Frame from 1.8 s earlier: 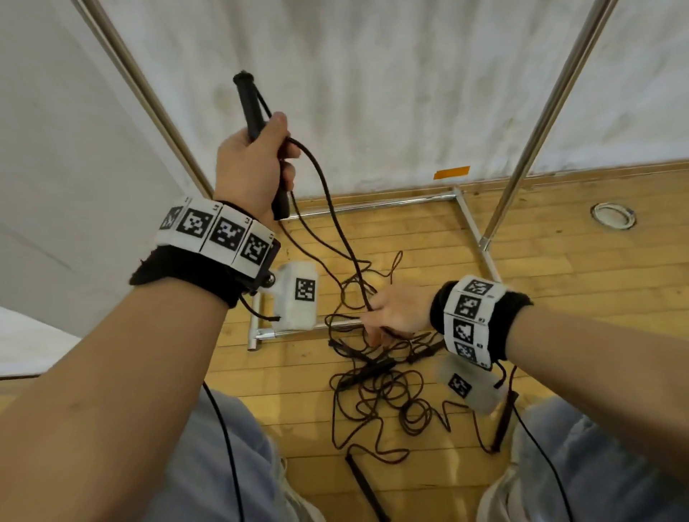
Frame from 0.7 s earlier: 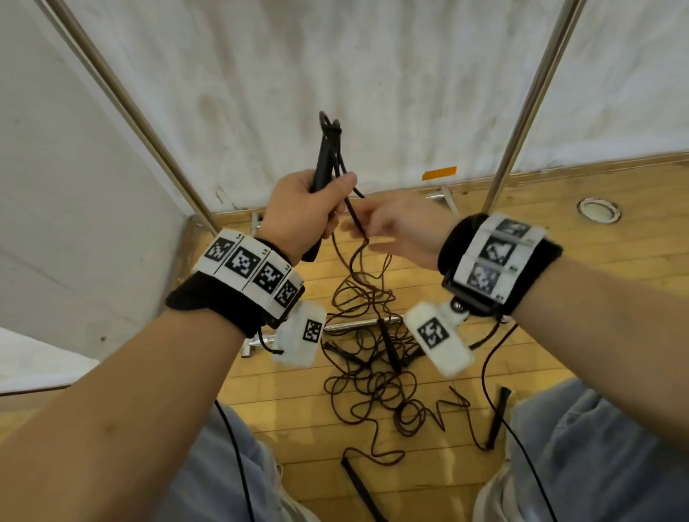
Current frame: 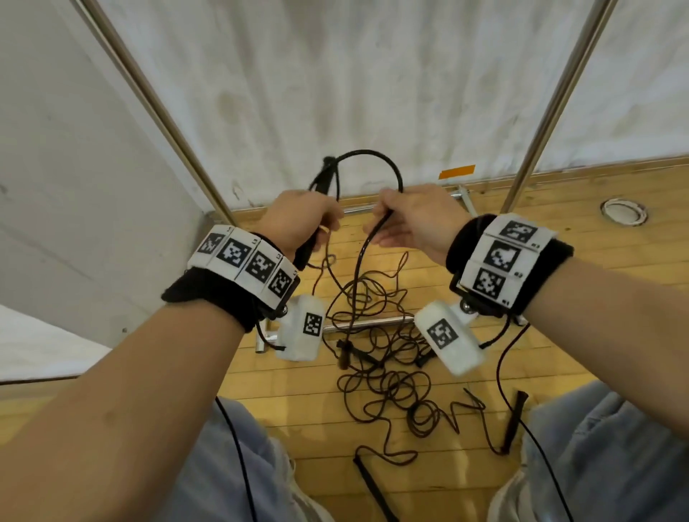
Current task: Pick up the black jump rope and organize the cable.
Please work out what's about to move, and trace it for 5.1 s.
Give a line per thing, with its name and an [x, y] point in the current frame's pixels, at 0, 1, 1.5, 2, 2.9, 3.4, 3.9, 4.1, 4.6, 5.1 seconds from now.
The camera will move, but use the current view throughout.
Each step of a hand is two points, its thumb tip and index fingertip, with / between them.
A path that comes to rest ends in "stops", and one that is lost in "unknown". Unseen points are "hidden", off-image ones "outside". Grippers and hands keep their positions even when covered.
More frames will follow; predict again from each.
black jump rope: [321, 192] [340, 180] [365, 208] [371, 217] [337, 145] [316, 132] [321, 132] [314, 134] [300, 153] [347, 220]
left hand: [340, 213]/[337, 215] [366, 184]/[362, 191] [383, 226]/[364, 219] [373, 234]/[378, 230] [350, 173]/[344, 172] [349, 154]/[341, 158] [337, 141]/[355, 152] [334, 143]/[343, 155] [310, 181]/[304, 176] [369, 258]/[332, 253]
right hand: [380, 188]/[373, 210] [348, 253]/[341, 260] [403, 155]/[397, 171] [400, 158]/[387, 186] [417, 142]/[398, 181] [379, 163]/[371, 208] [358, 205]/[359, 254] [348, 210]/[353, 265] [369, 238]/[385, 250] [382, 196]/[390, 210]

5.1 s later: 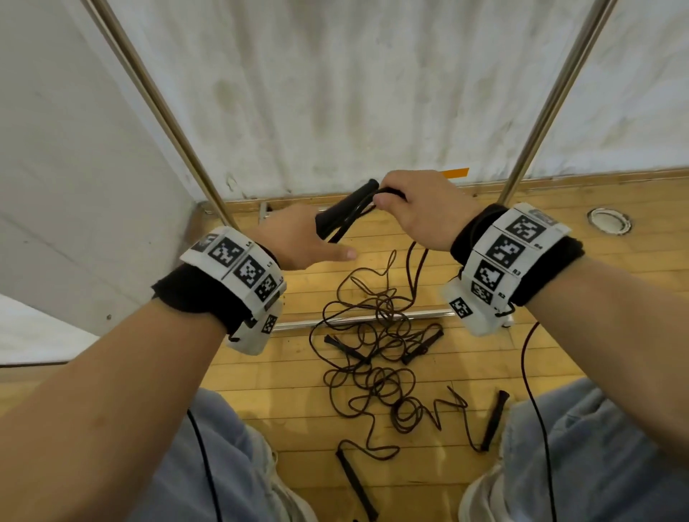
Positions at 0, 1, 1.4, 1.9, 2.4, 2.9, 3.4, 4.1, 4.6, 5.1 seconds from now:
black jump rope: [339, 213] [368, 193] [347, 155] [337, 166] [354, 197] [335, 224] [368, 251] [376, 168] [331, 138] [322, 133]
left hand: [359, 251]/[323, 245] [343, 252]/[361, 231] [347, 190]/[342, 172] [331, 210]/[318, 184] [331, 223]/[325, 207] [308, 241]/[305, 222] [337, 263]/[342, 247] [363, 209]/[346, 175] [333, 170]/[318, 167] [325, 167]/[310, 159]
right hand: [374, 190]/[381, 205] [394, 177]/[390, 189] [363, 192]/[364, 222] [353, 205]/[360, 237] [326, 229]/[341, 259] [355, 221]/[386, 241] [374, 184]/[407, 202] [361, 196]/[381, 229] [348, 191]/[348, 217] [351, 194]/[347, 212]

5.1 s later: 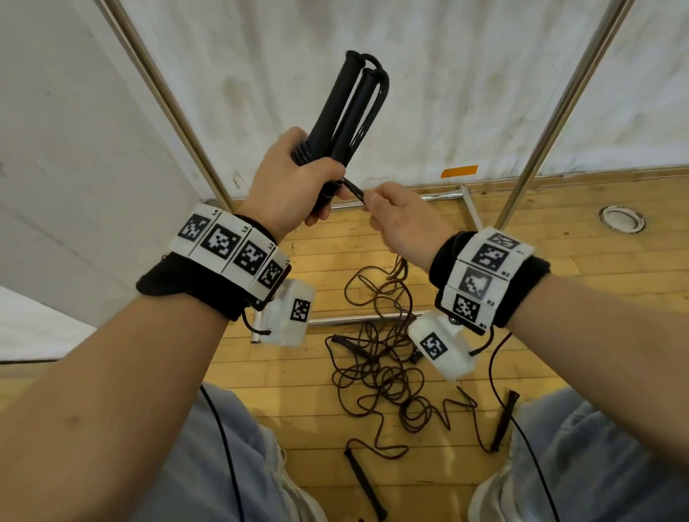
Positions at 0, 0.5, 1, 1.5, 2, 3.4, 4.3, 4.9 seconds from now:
black jump rope: [336, 131] [336, 199] [376, 261] [381, 256] [396, 202] [331, 145] [375, 246] [370, 257]
left hand: [339, 166]/[324, 158] [326, 223]/[319, 206] [385, 281]/[374, 257] [364, 268]/[364, 261] [386, 223]/[381, 213] [331, 166]/[321, 151] [389, 263]/[380, 246] [356, 264]/[355, 257]
right hand: [364, 193]/[360, 211] [359, 226]/[374, 242] [365, 222]/[375, 236] [378, 224]/[428, 227] [387, 213]/[390, 227] [376, 194]/[375, 218] [365, 217]/[371, 232] [384, 207]/[384, 213]

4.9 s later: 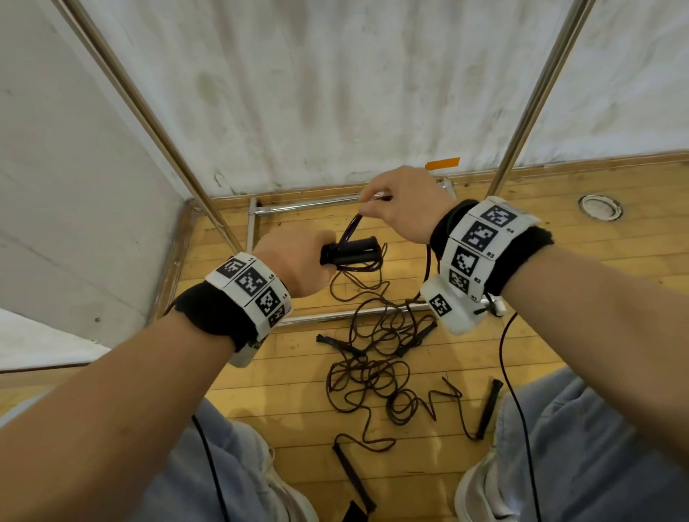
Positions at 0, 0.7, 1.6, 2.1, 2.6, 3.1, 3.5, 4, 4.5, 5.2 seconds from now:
black jump rope: [347, 253] [333, 159] [324, 136] [296, 142] [323, 227] [370, 256] [375, 218] [344, 156] [326, 160] [329, 185]
left hand: [334, 260]/[333, 253] [329, 170]/[321, 171] [316, 145]/[294, 149] [295, 146]/[287, 142] [322, 242]/[312, 220] [382, 272]/[363, 256] [372, 229]/[371, 217] [345, 163]/[340, 163] [325, 164]/[319, 156] [334, 203]/[320, 170]
right hand: [358, 202]/[359, 208] [338, 180]/[359, 224] [323, 211]/[313, 231] [336, 177]/[356, 217] [342, 206]/[348, 237] [356, 190]/[383, 218] [370, 186]/[376, 208] [351, 198]/[346, 206] [344, 200]/[346, 212] [338, 203]/[350, 232]

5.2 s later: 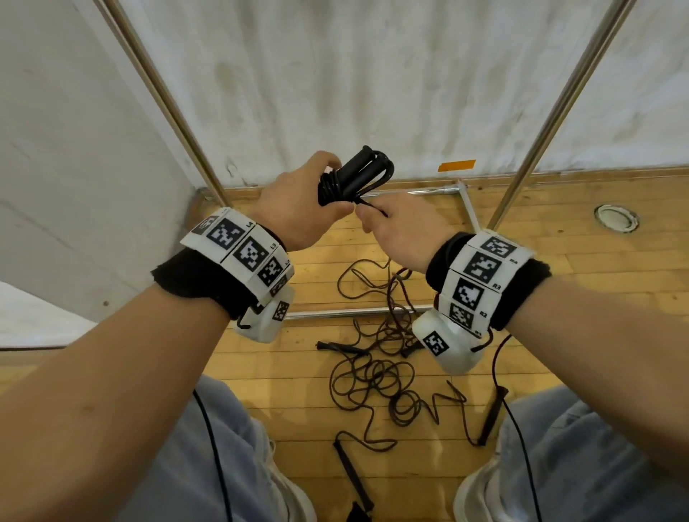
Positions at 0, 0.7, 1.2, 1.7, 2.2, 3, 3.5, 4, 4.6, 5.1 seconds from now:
black jump rope: [349, 181] [349, 220] [377, 217] [392, 206] [349, 161] [341, 160] [345, 201] [373, 223] [387, 216] [357, 165]
left hand: [353, 199]/[340, 165] [355, 239]/[356, 220] [397, 232]/[380, 218] [398, 225]/[390, 205] [363, 160]/[353, 158] [348, 173]/[331, 142] [345, 216]/[333, 201] [386, 236]/[383, 196] [391, 229]/[383, 212] [376, 169]/[351, 161]
right hand: [358, 200]/[368, 229] [357, 192]/[370, 209] [370, 166]/[383, 190] [380, 165]/[406, 195] [364, 194]/[365, 213] [366, 187]/[377, 222] [359, 220]/[367, 238] [369, 182]/[385, 207] [371, 171]/[399, 198] [374, 178]/[365, 192]

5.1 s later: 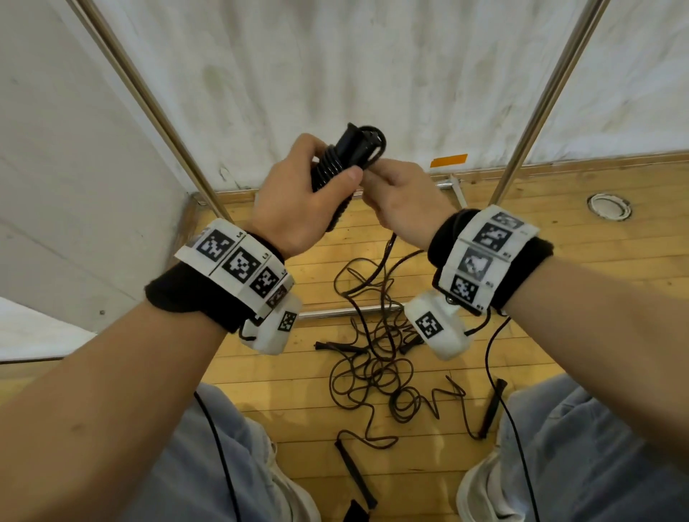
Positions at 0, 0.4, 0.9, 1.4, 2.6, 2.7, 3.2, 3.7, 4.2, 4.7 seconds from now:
black jump rope: [342, 165] [352, 173] [339, 170] [317, 165] [367, 218] [368, 217] [363, 182] [349, 160] [352, 161] [322, 159]
left hand: [360, 168]/[336, 161] [369, 173]/[354, 173] [354, 162]/[351, 169] [326, 177]/[305, 153] [378, 228]/[378, 200] [381, 231]/[378, 206] [379, 194]/[354, 180] [368, 153]/[354, 150] [368, 155]/[353, 148] [338, 165]/[317, 144]
right hand: [360, 177]/[352, 191] [381, 174]/[374, 172] [357, 192]/[347, 208] [351, 194]/[357, 221] [362, 180]/[374, 186] [364, 176]/[376, 182] [370, 176]/[360, 183] [363, 181]/[355, 181] [354, 202]/[342, 211] [346, 194]/[346, 215]

